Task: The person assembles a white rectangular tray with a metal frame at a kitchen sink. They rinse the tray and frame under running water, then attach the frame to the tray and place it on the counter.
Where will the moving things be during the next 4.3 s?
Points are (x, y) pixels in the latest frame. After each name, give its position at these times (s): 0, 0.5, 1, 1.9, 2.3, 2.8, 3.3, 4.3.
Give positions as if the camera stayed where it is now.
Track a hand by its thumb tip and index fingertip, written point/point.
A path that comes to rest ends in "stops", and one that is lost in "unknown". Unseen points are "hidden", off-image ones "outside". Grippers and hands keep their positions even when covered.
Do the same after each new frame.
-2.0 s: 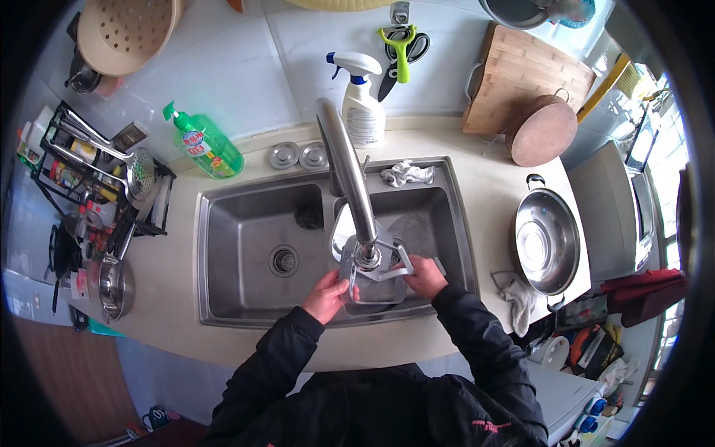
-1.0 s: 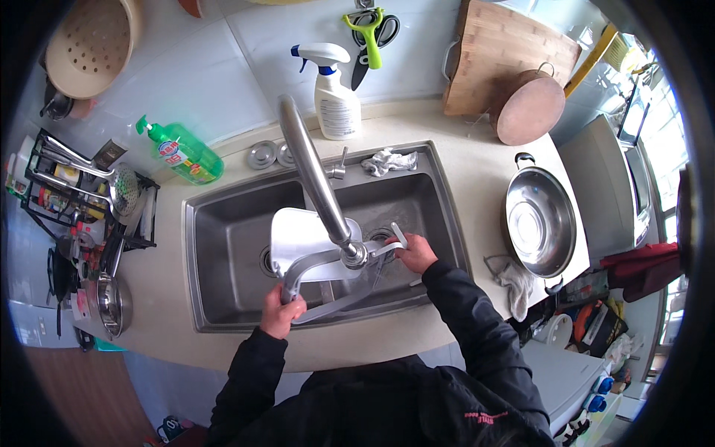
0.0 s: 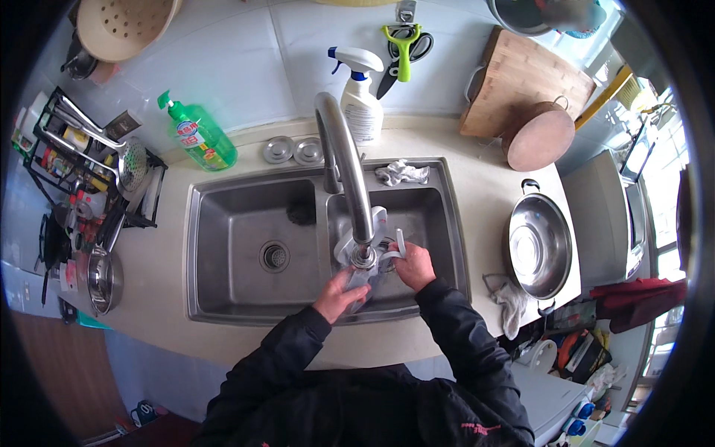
white rectangular tray with grey frame: (357, 255) (339, 258) (325, 260) (336, 260) (314, 242) (356, 249) (378, 263) (353, 272)
white U-shaped plastic handle: (391, 251) (390, 222) (380, 233) hidden hidden (405, 217) (400, 270) hidden
white U-shaped plastic handle: (393, 255) (392, 225) (382, 236) hidden hidden (411, 259) (397, 284) hidden
left hand: (366, 287)/(366, 280) (324, 293)/(330, 284) (268, 267)/(269, 271) (269, 257)/(281, 257) (274, 252)/(275, 231) (365, 292)/(366, 267) (354, 300)/(366, 295) (345, 290)/(332, 283)
right hand: (393, 258)/(392, 251) (395, 224)/(398, 229) (379, 239)/(383, 249) (395, 240)/(392, 234) (391, 231)/(392, 228) (416, 210)/(409, 195) (414, 267)/(407, 253) (373, 257)/(373, 246)

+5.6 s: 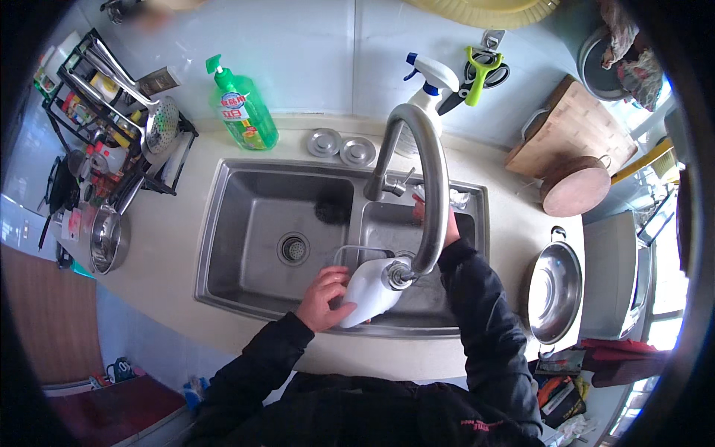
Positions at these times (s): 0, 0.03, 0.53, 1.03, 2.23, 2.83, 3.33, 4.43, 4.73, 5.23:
white rectangular tray with grey frame: (369, 288) (369, 288) (338, 270) (266, 236) (237, 294) (242, 284) (228, 291) (238, 302) (241, 298) (259, 282)
white U-shaped plastic handle: hidden hidden hidden (461, 251) hidden (406, 271) (332, 236) (431, 284) (381, 266) (430, 256)
white U-shaped plastic handle: hidden hidden hidden (462, 253) hidden (408, 272) (331, 243) (433, 287) (385, 268) (431, 260)
steel gooseneck faucet spout: (432, 168) (432, 168) (432, 168) (432, 168) (432, 168) (436, 172) (412, 176) (466, 198) (411, 189) (414, 193)
left hand: (350, 306)/(342, 298) (354, 305)/(345, 297) (293, 290)/(290, 283) (222, 253)/(225, 247) (198, 318)/(202, 313) (201, 308)/(200, 293) (193, 314)/(194, 303) (199, 322)/(202, 316) (200, 317)/(201, 307) (212, 304)/(210, 289)
right hand: (418, 205)/(413, 203) (418, 201)/(414, 198) (399, 184)/(393, 182) (462, 247)/(457, 245) (414, 177)/(412, 167) (399, 262)/(395, 249) (373, 264)/(374, 251) (428, 280)/(431, 270) (387, 266)/(380, 248) (413, 190)/(409, 180)

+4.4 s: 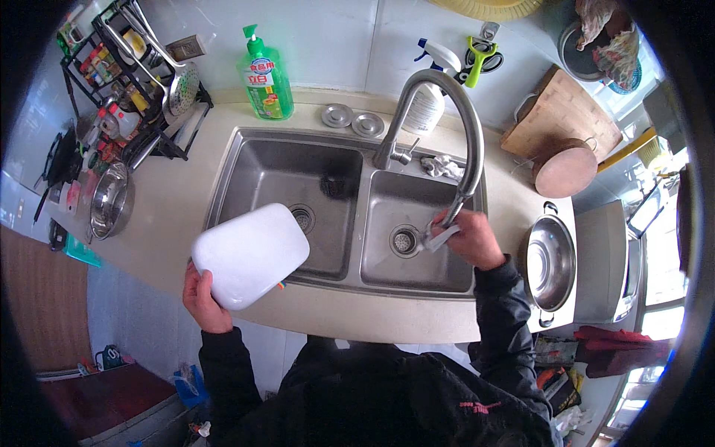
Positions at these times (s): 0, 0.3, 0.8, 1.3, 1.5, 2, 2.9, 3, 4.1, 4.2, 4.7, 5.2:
white rectangular tray with grey frame: (250, 255) (254, 249) (273, 233) (298, 233) (297, 220) (227, 171) (294, 231) (292, 221) (267, 259) (265, 273) (281, 297) (277, 294)
white U-shaped plastic handle: (439, 237) (392, 221) (431, 228) (461, 216) (458, 258) (363, 273) (341, 238) (347, 237) (297, 280) (312, 282) (307, 329) (293, 343)
white U-shaped plastic handle: (441, 240) (396, 222) (433, 232) (462, 217) (459, 259) (360, 275) (341, 236) (346, 235) (302, 279) (315, 281) (310, 327) (300, 338)
steel gooseneck faucet spout: (474, 132) (431, 122) (435, 128) stops
left hand: (207, 275)/(210, 269) (209, 269)/(211, 259) (222, 256)/(221, 242) (294, 273)/(283, 277) (284, 261)/(281, 256) (215, 210)/(196, 160) (261, 226)/(251, 217) (243, 217)/(239, 216) (200, 236)/(208, 245) (205, 241)/(214, 252) (235, 258)/(245, 248) (210, 252)/(222, 243)
right hand: (437, 233)/(438, 225) (398, 221)/(392, 202) (416, 165)/(411, 157) (503, 202)/(488, 197) (504, 242)/(489, 243) (411, 289)/(395, 291) (335, 282)/(340, 278) (340, 286)/(346, 280) (338, 292)/(346, 282) (360, 298)/(362, 294) (360, 346)/(365, 342) (347, 338)/(343, 336)

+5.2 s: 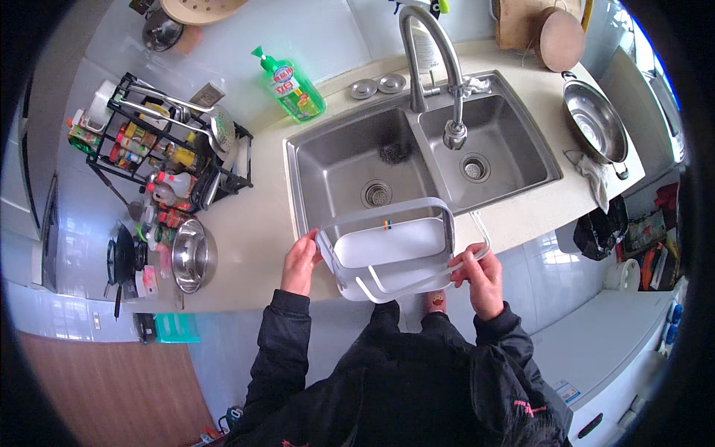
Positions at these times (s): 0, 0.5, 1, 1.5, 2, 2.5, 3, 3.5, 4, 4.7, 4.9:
white U-shaped plastic handle: (422, 285) (467, 303) (457, 287) (421, 278) (392, 273) (379, 257) (387, 259) (388, 279) (383, 276) (398, 241) (396, 229)
white U-shaped plastic handle: (427, 279) (463, 298) (452, 279) (421, 272) (409, 261) (483, 228) (485, 226) (492, 230) stops
left hand: (311, 242)/(318, 232) (331, 266)/(327, 252) (331, 279)/(347, 272) (323, 273)/(329, 257) (338, 262)/(339, 255) (320, 251)/(324, 246) (325, 260)/(329, 254) (323, 261)/(331, 259) (328, 249)/(334, 261) (327, 234)/(336, 221) (325, 249)/(338, 236)
right hand: (469, 253)/(464, 255) (524, 252)/(514, 258) (504, 254)/(496, 258) (474, 254)/(468, 257) (449, 251)/(438, 252) (528, 227)/(519, 227) (525, 225)/(538, 226) (534, 230)/(553, 225) (434, 271)/(424, 250) (449, 241)/(457, 239) (450, 237)/(459, 237)

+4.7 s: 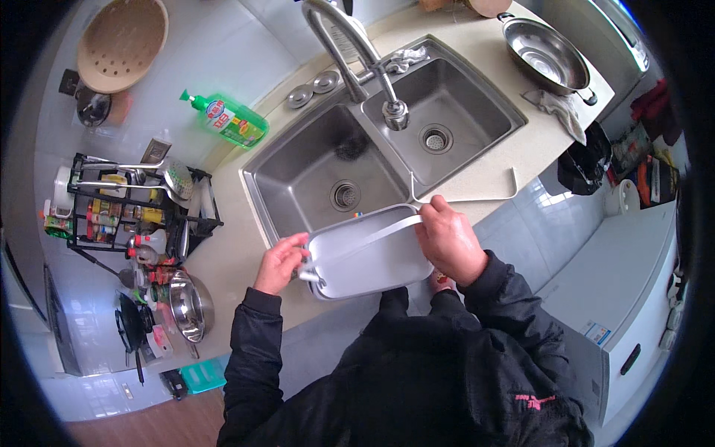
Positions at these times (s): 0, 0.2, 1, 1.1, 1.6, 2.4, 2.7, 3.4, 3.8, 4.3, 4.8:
white U-shaped plastic handle: (369, 240) (363, 230) (362, 237) (362, 236) (362, 233) (361, 233) (361, 235) (360, 236) (360, 230) stops
left hand: (299, 253)/(305, 237) (303, 267)/(311, 251) (306, 255)/(307, 249) (307, 254)/(306, 250) (306, 251)/(305, 249) (316, 264)/(300, 265) (317, 262)/(303, 261) (324, 265)/(316, 249) (328, 263)/(320, 253) stops
right hand: (419, 226)/(428, 223) (421, 222)/(430, 219) (414, 238)/(424, 236) (414, 238)/(424, 237) (414, 234)/(424, 234) (415, 234)/(424, 234) (416, 232)/(424, 234) (435, 225)/(441, 225) (435, 205)/(438, 202) (430, 196)/(434, 199) (430, 196)/(434, 195)

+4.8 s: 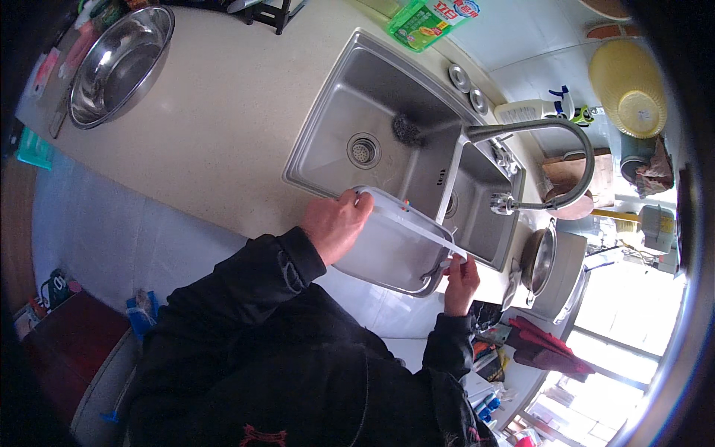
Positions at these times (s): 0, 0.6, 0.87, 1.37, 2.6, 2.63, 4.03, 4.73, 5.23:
white U-shaped plastic handle: (416, 228) (416, 229) (415, 228) (414, 228) (437, 232) stops
white U-shaped plastic handle: (464, 279) (464, 279) (464, 279) (464, 279) (444, 272) (443, 274) (413, 280) (394, 279) (393, 279)
left hand: (352, 217)/(357, 203) (351, 216)/(353, 205) (349, 217)/(354, 202) (342, 217)/(353, 197) (342, 207)/(350, 163) (344, 201)/(352, 157) (288, 222)/(298, 218) (314, 230)/(313, 225) (323, 236)/(311, 230)
right hand: (456, 257)/(452, 255) (450, 258)/(452, 254) (447, 259)/(457, 252) (433, 263)/(452, 252) (450, 297)/(453, 291) (451, 297)/(454, 292) (420, 301)/(421, 288) (417, 299)/(418, 285) (413, 294)/(412, 283)

